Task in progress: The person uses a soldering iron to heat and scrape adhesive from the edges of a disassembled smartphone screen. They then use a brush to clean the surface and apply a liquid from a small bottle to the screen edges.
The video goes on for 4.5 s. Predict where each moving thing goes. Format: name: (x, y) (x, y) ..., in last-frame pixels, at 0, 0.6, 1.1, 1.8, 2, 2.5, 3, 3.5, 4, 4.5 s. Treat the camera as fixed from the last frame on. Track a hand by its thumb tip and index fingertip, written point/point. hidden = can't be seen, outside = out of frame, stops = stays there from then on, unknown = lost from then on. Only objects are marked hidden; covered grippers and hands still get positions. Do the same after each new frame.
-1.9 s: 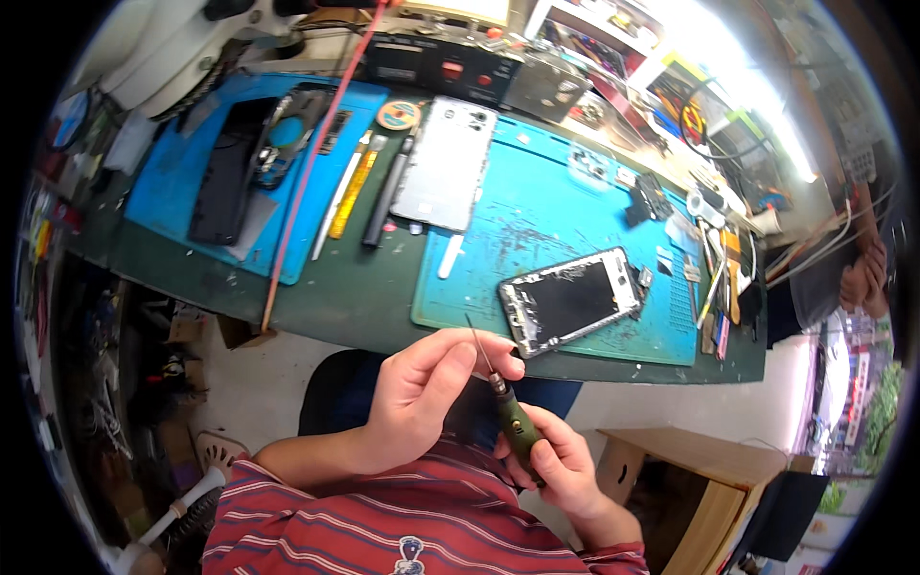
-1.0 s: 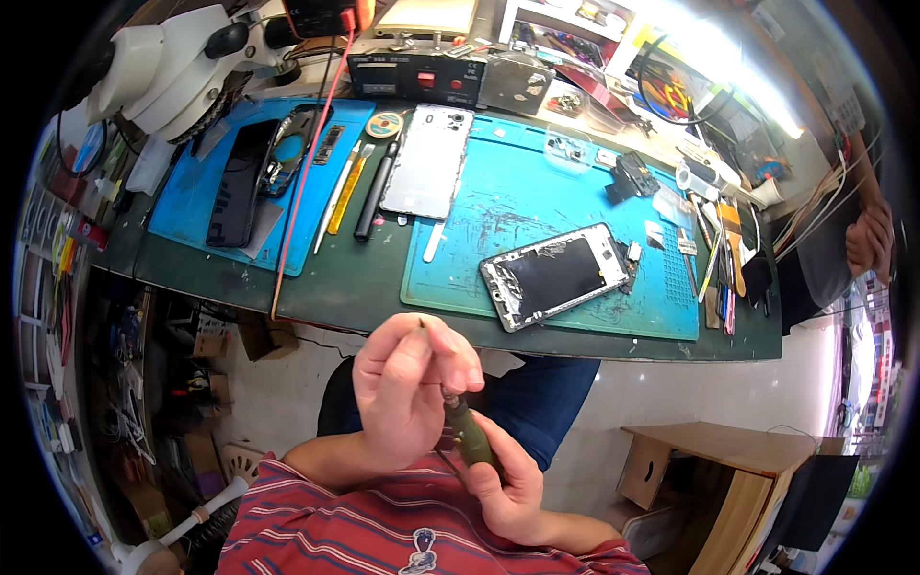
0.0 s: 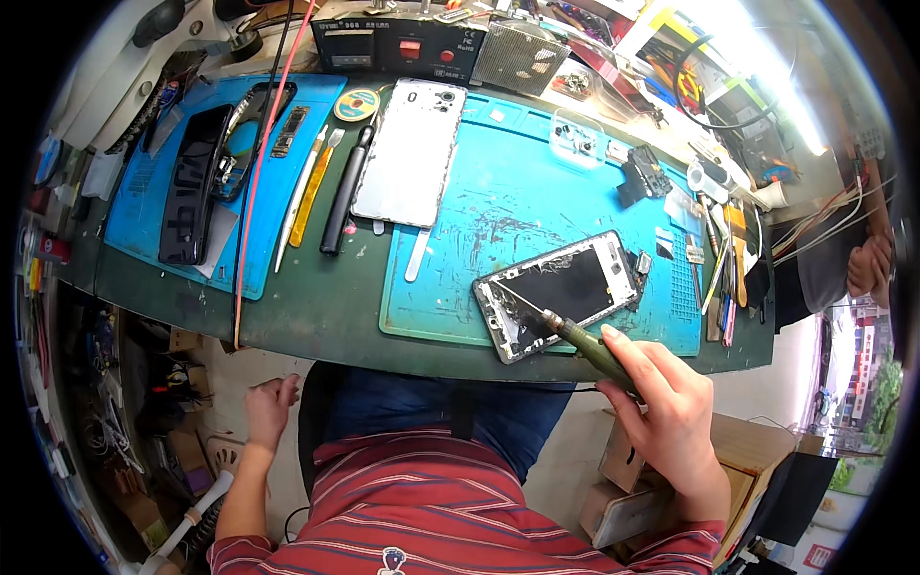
green-handled tool with thin metal tip: (579, 339) (579, 326) (582, 285) (576, 295) (576, 304) (557, 359) (538, 376) (529, 374) (535, 367) (553, 354)
left hand: (292, 388)/(292, 391) (431, 417)/(427, 348) (501, 379)/(454, 236) (507, 379)/(452, 232) unknown
right hand: (605, 387)/(604, 330) (616, 374)/(603, 311) (628, 311)/(600, 260) (625, 313)/(596, 268) (626, 327)/(600, 282) (606, 404)/(590, 352) (581, 431)/(567, 376) (567, 433)/(562, 379) (559, 430)/(575, 368) (564, 425)/(589, 359)

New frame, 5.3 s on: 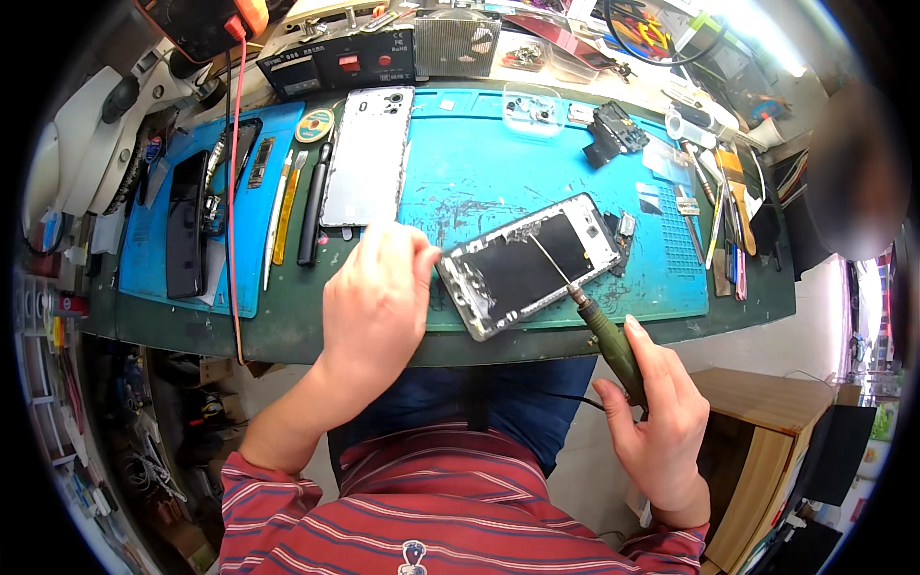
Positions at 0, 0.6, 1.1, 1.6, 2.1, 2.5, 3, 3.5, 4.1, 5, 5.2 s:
green-handled tool with thin metal tip: (604, 331) (666, 274) (701, 258) (632, 256) (579, 227) (582, 236) (575, 228) (568, 198) (567, 202) (574, 206) (575, 218)
disassembled smartphone frame with black panel: (529, 266) (529, 266) (539, 249) (544, 258) stops
left hand: (433, 252)/(416, 253) (241, 329)/(225, 294) (514, 302)/(543, 193) (472, 341)/(469, 245) (473, 316)/(454, 236) stops
right hand: (602, 384)/(631, 318) (649, 312)/(678, 259) (673, 295)/(700, 253) (657, 305)/(650, 242) (629, 268)/(591, 215) (633, 265)/(593, 221) (631, 260)/(590, 213) (625, 198)/(576, 174) (627, 202)/(576, 179) (614, 222)/(579, 184) (623, 230)/(585, 195)

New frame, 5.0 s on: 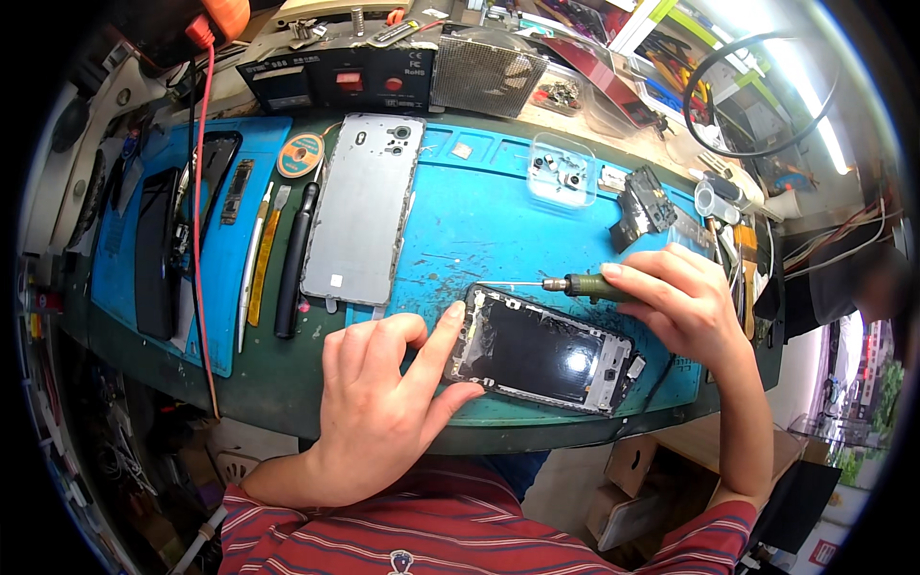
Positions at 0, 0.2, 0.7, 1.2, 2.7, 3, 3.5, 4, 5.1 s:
green-handled tool with thin metal tip: (586, 286) (585, 299) (579, 315) (578, 320) (581, 330) (580, 329) (578, 333) (578, 338) (584, 341)
right hand: (624, 305)/(600, 270) (631, 315)/(603, 282) (640, 332)/(595, 302) (640, 340)/(593, 305) (638, 362)/(599, 323) (639, 363)/(599, 324) (638, 367)/(597, 326) (637, 371)/(597, 330) (636, 378)/(602, 332)

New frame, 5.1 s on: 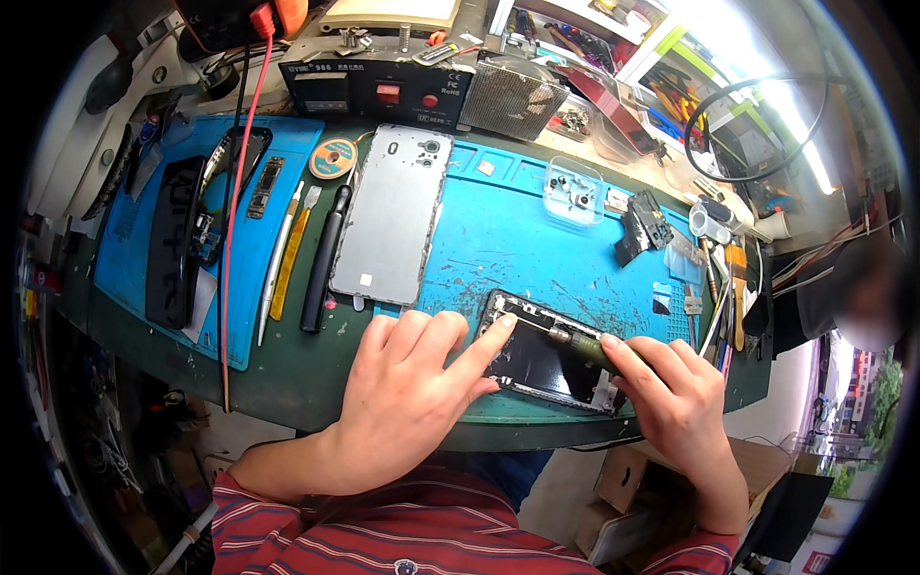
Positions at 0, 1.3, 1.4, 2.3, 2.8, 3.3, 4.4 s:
green-handled tool with thin metal tip: (588, 348) (547, 482) (577, 486) (581, 347) (576, 361) (581, 349) (576, 355)
left hand: (475, 391)/(507, 325) (390, 449)/(403, 453) (352, 428)/(357, 430) (468, 380)/(472, 290) (467, 375)/(469, 287) unknown
right hand: (635, 383)/(606, 337) (602, 478)/(563, 480) (616, 476)/(591, 480) (632, 391)/(603, 344) (634, 399)/(604, 352) (637, 393)/(606, 346) (634, 403)/(601, 352)

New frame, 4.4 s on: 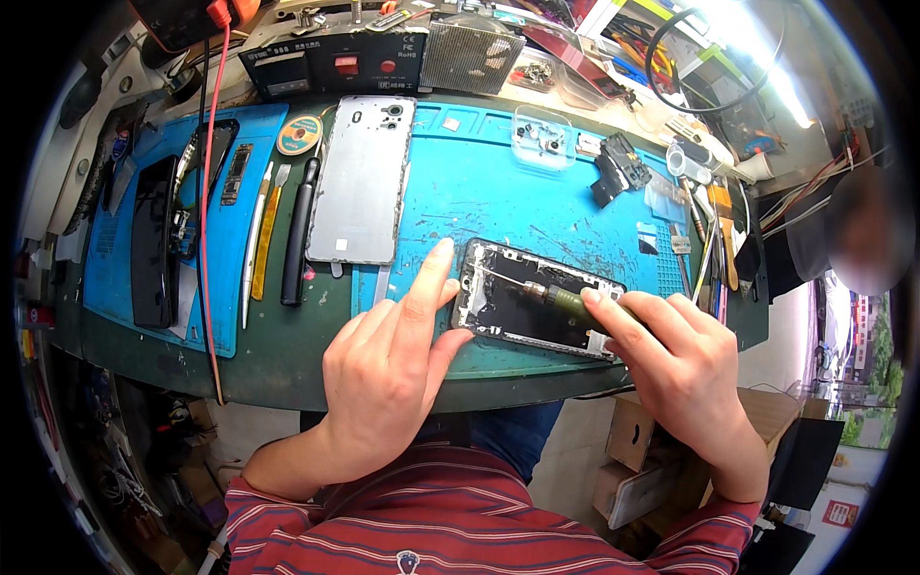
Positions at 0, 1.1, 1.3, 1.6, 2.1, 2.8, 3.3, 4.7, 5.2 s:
green-handled tool with thin metal tip: (565, 300) (565, 298) (569, 297) (566, 299) (569, 294) (625, 304) (623, 320) (536, 466) (606, 339)
left hand: (459, 336)/(443, 241) (459, 336)/(442, 240) (458, 336)/(444, 240) (457, 337)/(444, 241) (456, 335)/(445, 242) (460, 246)/(436, 247) (440, 246)/(422, 246) (410, 471)/(404, 463) (408, 509)/(398, 502)
right hand: (632, 346)/(589, 293) (630, 344)/(590, 289) (630, 343)/(592, 291) (626, 343)/(587, 291) (621, 336)/(592, 286) (643, 347)/(649, 300) (639, 360)/(646, 316) (570, 485)/(542, 437) (630, 381)/(628, 326)

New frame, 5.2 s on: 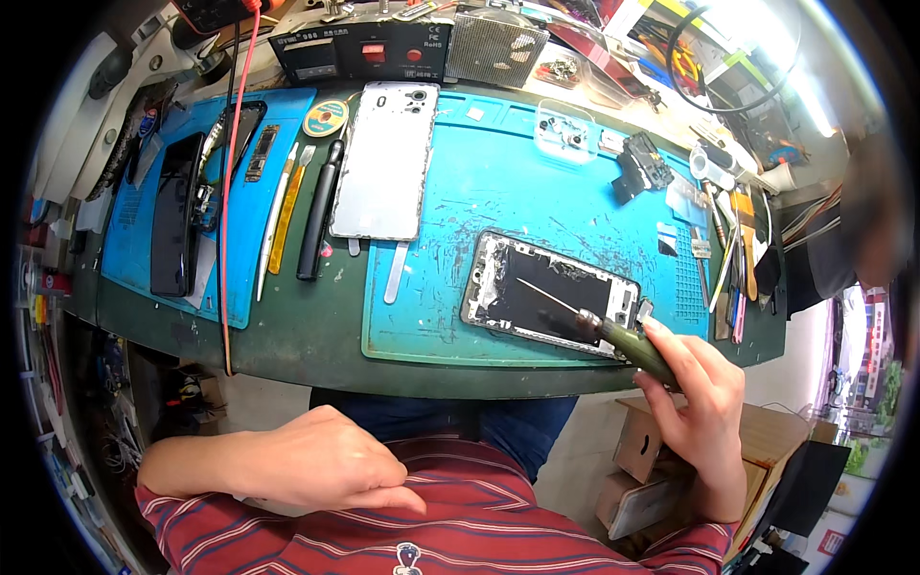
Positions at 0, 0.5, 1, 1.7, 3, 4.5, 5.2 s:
green-handled tool with thin metal tip: (620, 338) (591, 324) (584, 331) (574, 346) (615, 356) (586, 351) (574, 353)
left hand: (406, 496)/(396, 488) (448, 342)/(439, 300) (456, 330)/(439, 298) (446, 332)/(441, 313) (445, 334)/(444, 317) (454, 336)/(452, 308) (453, 337)/(451, 309)
right hand: (642, 382)/(642, 324) (627, 354)/(611, 310) (623, 359)/(605, 317) (630, 374)/(596, 332) (662, 372)/(633, 340) (632, 373)/(609, 335) (627, 373)/(602, 336)

